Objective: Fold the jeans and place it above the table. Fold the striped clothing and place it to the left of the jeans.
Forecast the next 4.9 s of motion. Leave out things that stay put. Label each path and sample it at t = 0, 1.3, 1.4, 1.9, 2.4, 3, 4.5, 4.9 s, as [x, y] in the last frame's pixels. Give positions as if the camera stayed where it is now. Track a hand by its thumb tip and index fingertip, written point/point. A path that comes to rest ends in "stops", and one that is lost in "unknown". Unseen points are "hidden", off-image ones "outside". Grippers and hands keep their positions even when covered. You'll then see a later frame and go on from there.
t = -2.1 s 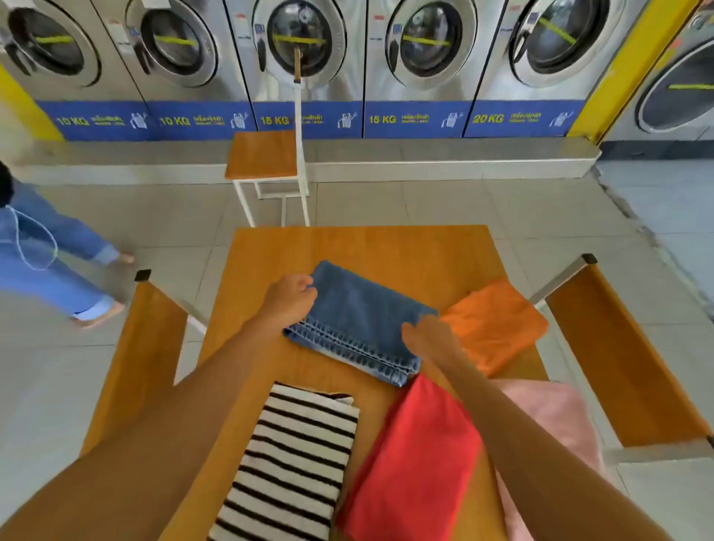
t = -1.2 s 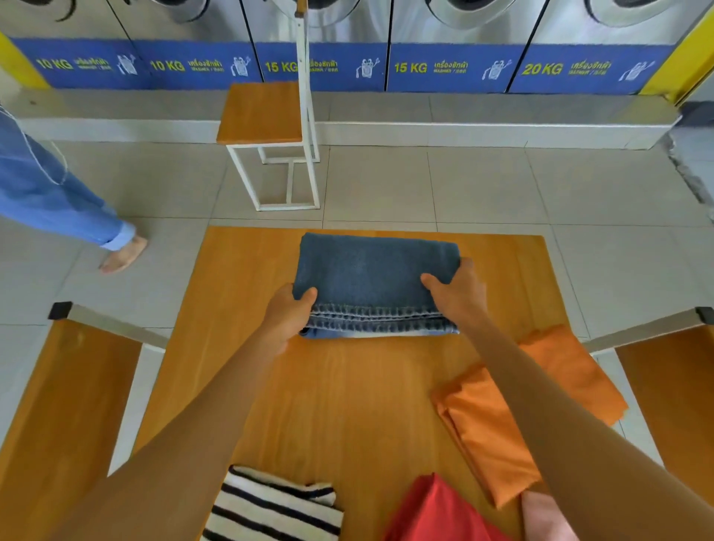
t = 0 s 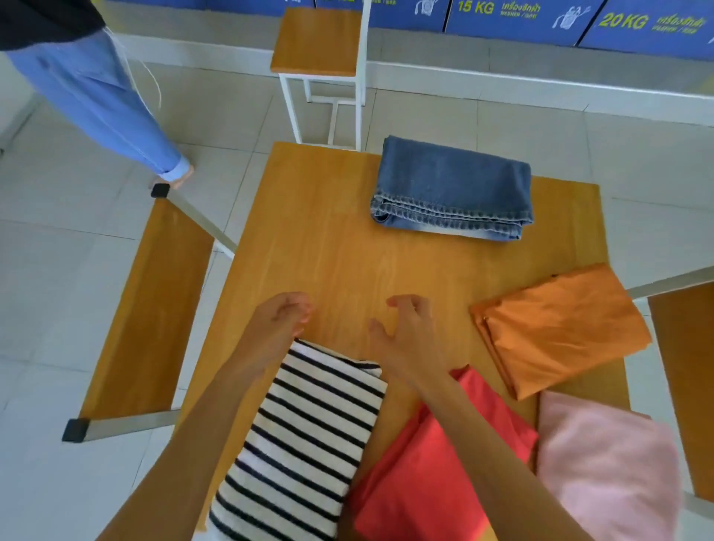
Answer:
black and white striped garment: [299, 444] [331, 381] [333, 369] [327, 274] [315, 176] [330, 180] [323, 182] [323, 182]
left hand: [304, 308]/[311, 301] [248, 426]/[236, 399] [247, 402]/[238, 379] [272, 248]/[256, 227] [264, 138]/[252, 124] [286, 146]/[275, 134] [320, 218]/[318, 189] [339, 293]/[346, 268]
right hand: [372, 320]/[388, 302] [356, 374]/[371, 355] [362, 361]/[374, 345] [372, 250]/[381, 246] [364, 148]/[378, 140] [380, 174]/[392, 162] [366, 214]/[374, 192] [367, 293]/[378, 270]

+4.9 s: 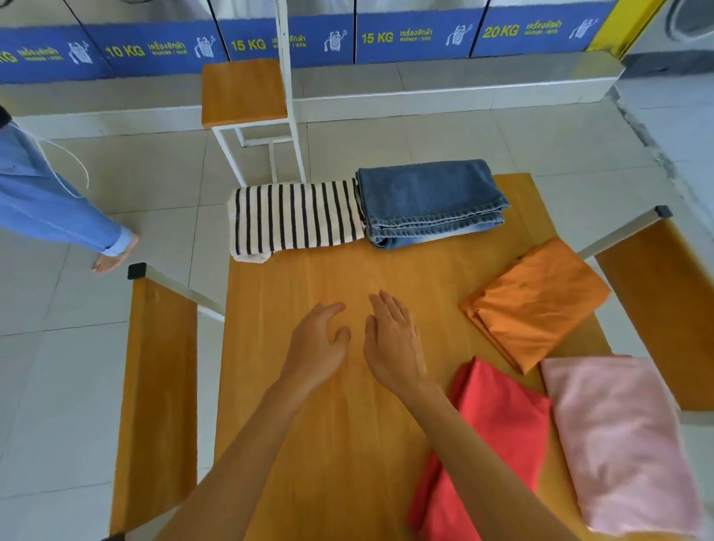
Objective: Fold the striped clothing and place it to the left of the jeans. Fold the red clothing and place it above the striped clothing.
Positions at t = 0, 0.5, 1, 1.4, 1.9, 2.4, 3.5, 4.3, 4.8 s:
red garment: [491, 446] [491, 446] [476, 439] [442, 433] [441, 441] [422, 430] [297, 203] [297, 212] [297, 212]
left hand: [346, 324]/[345, 299] [400, 444]/[406, 434] [453, 520]/[430, 491] [457, 503]/[434, 500] [428, 431]/[384, 425] [386, 416]/[372, 410] [232, 188]/[237, 191] [269, 200]/[255, 179] [275, 192]/[258, 171]
right hand: [371, 317]/[373, 293] [438, 425]/[440, 397] [476, 490]/[541, 492] [475, 450]/[485, 422] [502, 447]/[527, 399] [482, 418]/[485, 409] [334, 170]/[345, 179] [300, 201]/[305, 181] [305, 197]/[315, 173]

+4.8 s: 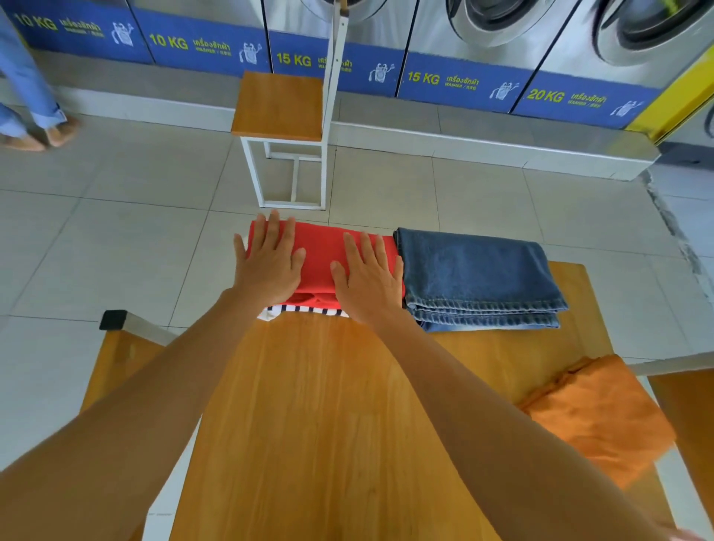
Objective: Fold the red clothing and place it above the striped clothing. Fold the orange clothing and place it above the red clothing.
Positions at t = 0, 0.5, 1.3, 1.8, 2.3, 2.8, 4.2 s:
orange garment: [602, 416] [602, 416] [576, 442] [548, 463] [449, 415] [336, 252] [324, 256]
left hand: [302, 247]/[287, 216] [441, 390]/[425, 360] [574, 463]/[523, 452] [509, 457]/[488, 455] [392, 401]/[365, 374] [264, 221]/[252, 208] [299, 248]/[286, 216]
right hand: [337, 260]/[352, 231] [466, 387]/[479, 354] [625, 425]/[652, 415] [605, 455]/[620, 456] [507, 415]/[505, 397] [398, 236]/[399, 239] [341, 255]/[352, 225]

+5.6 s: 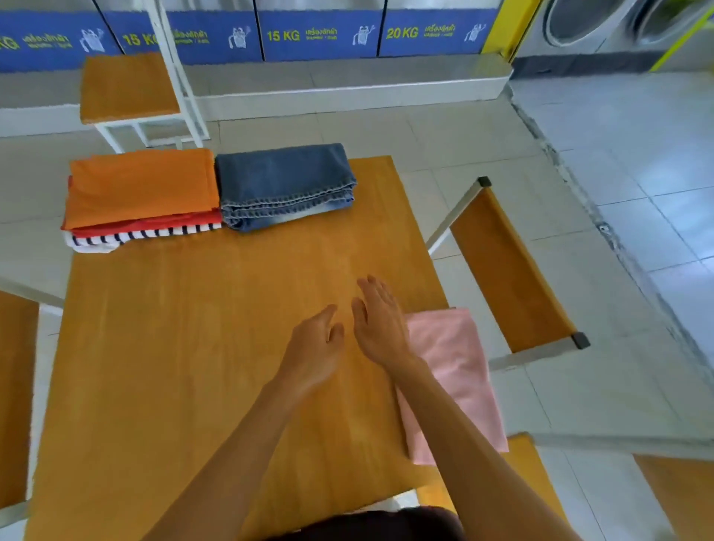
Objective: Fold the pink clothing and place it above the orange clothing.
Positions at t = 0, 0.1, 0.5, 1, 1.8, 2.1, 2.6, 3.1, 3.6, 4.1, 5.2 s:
pink garment: [455, 379] [455, 379] [444, 408] [392, 407] [323, 388] [259, 329] [137, 199] [131, 177] [128, 174] [128, 173] [135, 176]
left hand: [342, 322]/[337, 302] [372, 348]/[363, 329] [417, 403]/[404, 385] [360, 402]/[310, 413] [284, 377]/[271, 389] [207, 316]/[203, 331] [72, 175]/[75, 196] [67, 165]/[65, 164] [63, 167]/[62, 156] [63, 146]/[74, 130] [105, 214]/[107, 187]
right hand: [356, 301]/[361, 280] [390, 323]/[399, 297] [414, 355]/[438, 332] [411, 346]/[430, 351] [345, 356]/[364, 336] [292, 286]/[317, 282] [183, 157]/[207, 170] [182, 139]/[203, 155] [182, 137]/[201, 146] [133, 120]/[144, 105] [159, 211]/[155, 190]

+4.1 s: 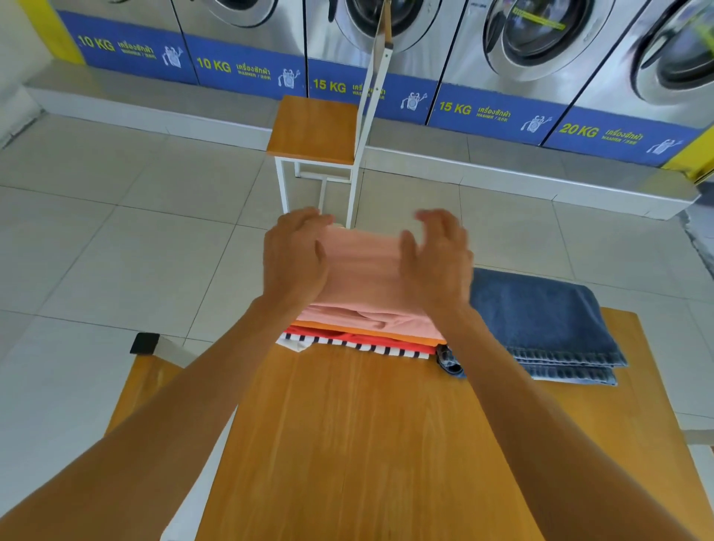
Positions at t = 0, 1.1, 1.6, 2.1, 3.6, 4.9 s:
left hand: [315, 234]/[330, 217] [332, 328]/[336, 286] [321, 330]/[324, 299] [356, 336]/[353, 325] [282, 229]/[281, 237] [339, 262]/[321, 232]
right hand: [407, 230]/[419, 211] [391, 341]/[392, 312] [411, 323]/[409, 319] [402, 325]/[403, 325] [462, 246]/[456, 261] [371, 277]/[393, 246]

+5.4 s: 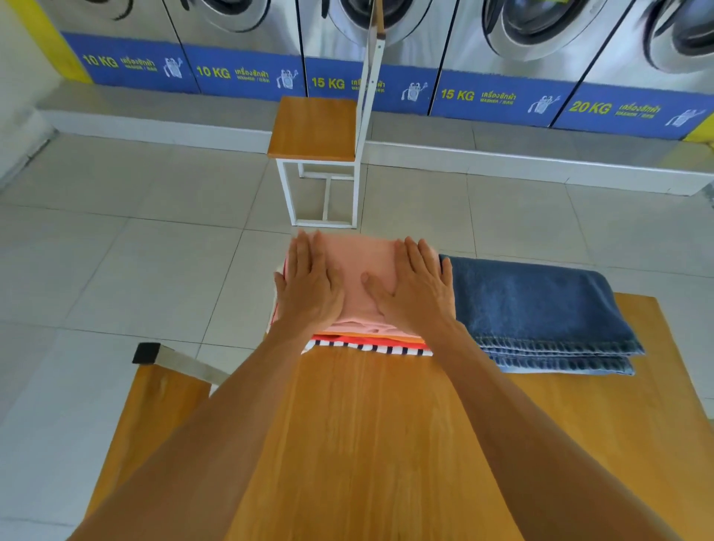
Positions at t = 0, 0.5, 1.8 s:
left hand: [337, 261]/[313, 231] [303, 253]/[280, 258] [360, 258]/[343, 228]
right hand: [370, 272]/[403, 238] [414, 257]/[436, 243] [374, 264]/[384, 237]

